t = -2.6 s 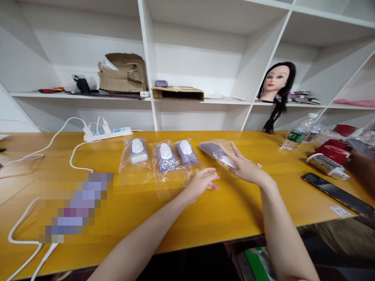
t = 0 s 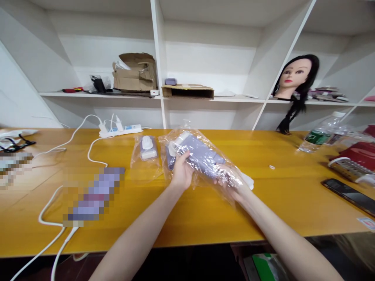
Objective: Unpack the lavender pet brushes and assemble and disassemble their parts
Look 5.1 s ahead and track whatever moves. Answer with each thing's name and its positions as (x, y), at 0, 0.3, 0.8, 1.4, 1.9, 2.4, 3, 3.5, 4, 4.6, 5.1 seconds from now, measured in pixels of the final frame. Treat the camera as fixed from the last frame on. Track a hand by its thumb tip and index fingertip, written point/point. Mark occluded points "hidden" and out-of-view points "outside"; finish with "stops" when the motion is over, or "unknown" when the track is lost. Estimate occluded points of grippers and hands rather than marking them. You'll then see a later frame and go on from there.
lavender pet brush: (202, 156) (217, 153) (265, 137) (255, 139) (239, 137) (184, 159) (188, 159) (190, 160) (189, 160) (194, 164) (196, 167)
white oval comb attachment: (248, 181) (248, 181) (248, 181) (248, 181) (248, 181) (248, 181) (236, 176) (242, 193) (198, 164) (200, 164) (205, 166)
clear plastic bag: (206, 160) (192, 154) (200, 158) (220, 157) stops
left hand: (189, 150)/(188, 143) (173, 144)/(171, 139) (186, 144)/(184, 140) (210, 139)/(209, 136) (212, 147)/(218, 139) (182, 154)/(187, 148) (183, 158)/(190, 149) (187, 160)/(193, 154) (178, 154)/(188, 148) (185, 156)/(192, 151) unknown
right hand: (217, 163)/(218, 168) (238, 154)/(240, 157) (282, 149)/(287, 156) (272, 149)/(276, 156) (246, 152)/(253, 150) (239, 158)/(234, 157) (242, 188)/(240, 167) (252, 201)/(243, 166) (197, 174)/(199, 147) (196, 174)/(202, 148) (200, 172)/(211, 147)

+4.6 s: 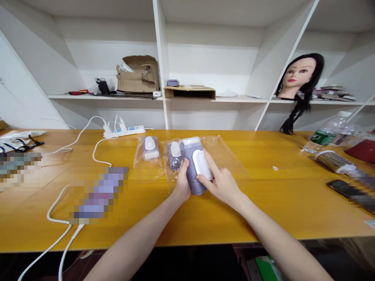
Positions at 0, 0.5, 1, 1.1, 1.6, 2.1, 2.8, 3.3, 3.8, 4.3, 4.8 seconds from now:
lavender pet brush: (196, 165) (198, 168) (201, 171) (199, 167) (193, 162) (228, 194) (220, 189) (220, 186) (221, 188) (219, 187) (218, 185)
white oval comb attachment: (202, 165) (207, 166) (204, 165) (200, 162) (193, 155) (231, 185) (227, 183) (225, 177) (226, 180) (225, 179) (223, 178)
clear plastic bag: (226, 155) (226, 155) (226, 155) (226, 155) (226, 155) (228, 151) (231, 150) (233, 150) (244, 153) (259, 149) (238, 157)
right hand: (198, 174)/(204, 149) (202, 173)/(213, 148) (206, 167)/(212, 147) (218, 156)/(215, 148) (237, 184)/(227, 158) (228, 167)/(230, 172) (235, 159)/(231, 161) (238, 164)/(235, 166) (228, 159)/(237, 164) (231, 164)/(237, 169) (231, 155)/(231, 157)

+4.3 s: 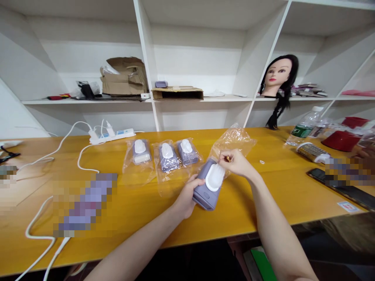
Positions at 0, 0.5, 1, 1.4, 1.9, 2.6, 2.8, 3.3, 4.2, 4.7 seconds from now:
lavender pet brush: (210, 184) (209, 183) (210, 176) (206, 173) (205, 169) (204, 161) (203, 158) (215, 160) (214, 156) (212, 154)
white oval comb attachment: (215, 176) (213, 175) (213, 170) (207, 167) (207, 161) (204, 153) (202, 150) (212, 153) (214, 150) (212, 147)
clear plastic bag: (233, 144) (217, 153) (211, 144) (210, 141) (206, 151) (202, 156) (201, 159) (213, 164) (214, 159) (212, 157)
left hand: (204, 181)/(204, 177) (203, 179)/(207, 176) (200, 177)/(204, 174) (197, 174)/(199, 171) (199, 169)/(191, 158) (204, 175)/(195, 165) (201, 171)/(190, 158) (205, 178)/(206, 161) (206, 179)/(209, 180) (205, 179)/(207, 184)
right hand: (220, 161)/(226, 165) (219, 153)/(220, 155) (222, 149)/(214, 151) (214, 157)/(211, 156) (210, 161)/(205, 161) (204, 170)/(205, 170) (201, 179)/(202, 171) (220, 177)/(220, 174) (215, 170)/(212, 157) (209, 167)/(206, 147)

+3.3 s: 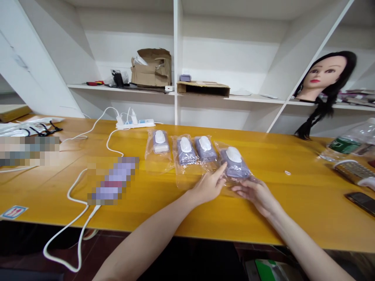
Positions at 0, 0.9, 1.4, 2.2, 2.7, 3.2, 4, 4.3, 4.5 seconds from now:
clear plastic bag: (236, 166) (234, 162) (233, 159) (234, 159) (233, 158) (237, 160) stops
left hand: (224, 180)/(227, 162) (225, 180)/(228, 182) (225, 181)/(226, 186) unknown
right hand: (239, 181)/(239, 178) (232, 173)/(231, 158) (228, 169)/(227, 148) (231, 162)/(231, 159) (230, 162)/(228, 161) (225, 169)/(214, 160) (217, 173)/(216, 174) (217, 174)/(214, 169) (214, 179)/(208, 173)

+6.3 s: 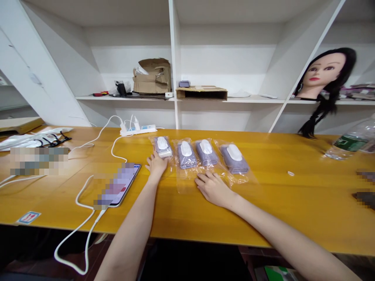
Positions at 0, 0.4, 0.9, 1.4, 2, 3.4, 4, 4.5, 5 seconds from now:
lavender pet brush: (187, 155) (187, 155) (187, 155) (187, 155) (187, 155) (187, 155) (195, 150) (201, 148) (188, 152)
clear plastic bag: (187, 165) (187, 165) (187, 165) (187, 165) (187, 165) (187, 165) (196, 158) (205, 152) (190, 161)
bagged lavender pet brush: (163, 148) (169, 149) (168, 148) (169, 150) (169, 150) (178, 146) (177, 144) stops
bagged lavender pet brush: (207, 153) (207, 153) (207, 153) (207, 153) (209, 151) (216, 146) stops
left hand: (167, 158)/(157, 150) (167, 159)/(165, 150) (180, 154)/(175, 143) (185, 167)/(192, 153) (185, 162)/(191, 153) (186, 155)/(177, 146) (186, 157)/(181, 150) (189, 152)/(205, 163) (174, 147)/(195, 148)
right hand: (199, 185)/(198, 184) (202, 183)/(195, 177) (201, 184)/(196, 175) (203, 181)/(199, 175) (217, 169)/(208, 161) (209, 168)/(208, 159) (205, 167)/(201, 169) (216, 156)/(218, 163) (209, 183)/(209, 190)

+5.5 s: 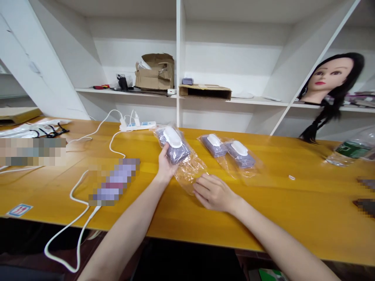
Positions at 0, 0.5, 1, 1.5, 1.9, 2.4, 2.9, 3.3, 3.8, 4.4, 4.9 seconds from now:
lavender pet brush: (173, 144) (176, 146) (177, 147) (197, 154) (197, 161) (233, 149) (238, 144) (236, 146) (214, 159) (202, 168) (190, 170)
clear plastic bag: (181, 158) (184, 157) (184, 154) (196, 158) (169, 149) (183, 165) (197, 156) (205, 153) (197, 141) stops
left hand: (167, 142)/(177, 140) (169, 142)/(177, 138) (171, 145)/(178, 140) (185, 150)/(188, 146) (157, 144)/(162, 139) (170, 145)/(163, 143) (211, 181)/(207, 174) (196, 174)/(199, 171) (186, 147)/(189, 146) (173, 142)/(181, 147) (165, 141)/(182, 139)
right hand: (197, 190)/(194, 190) (199, 183)/(185, 170) (202, 174)/(193, 164) (203, 163)/(203, 167) (209, 163)/(209, 163) (249, 144)/(248, 145) (255, 142)/(252, 142) (252, 142)/(250, 143) (225, 151)/(224, 152) (212, 179)/(210, 173) (197, 188)/(194, 181)

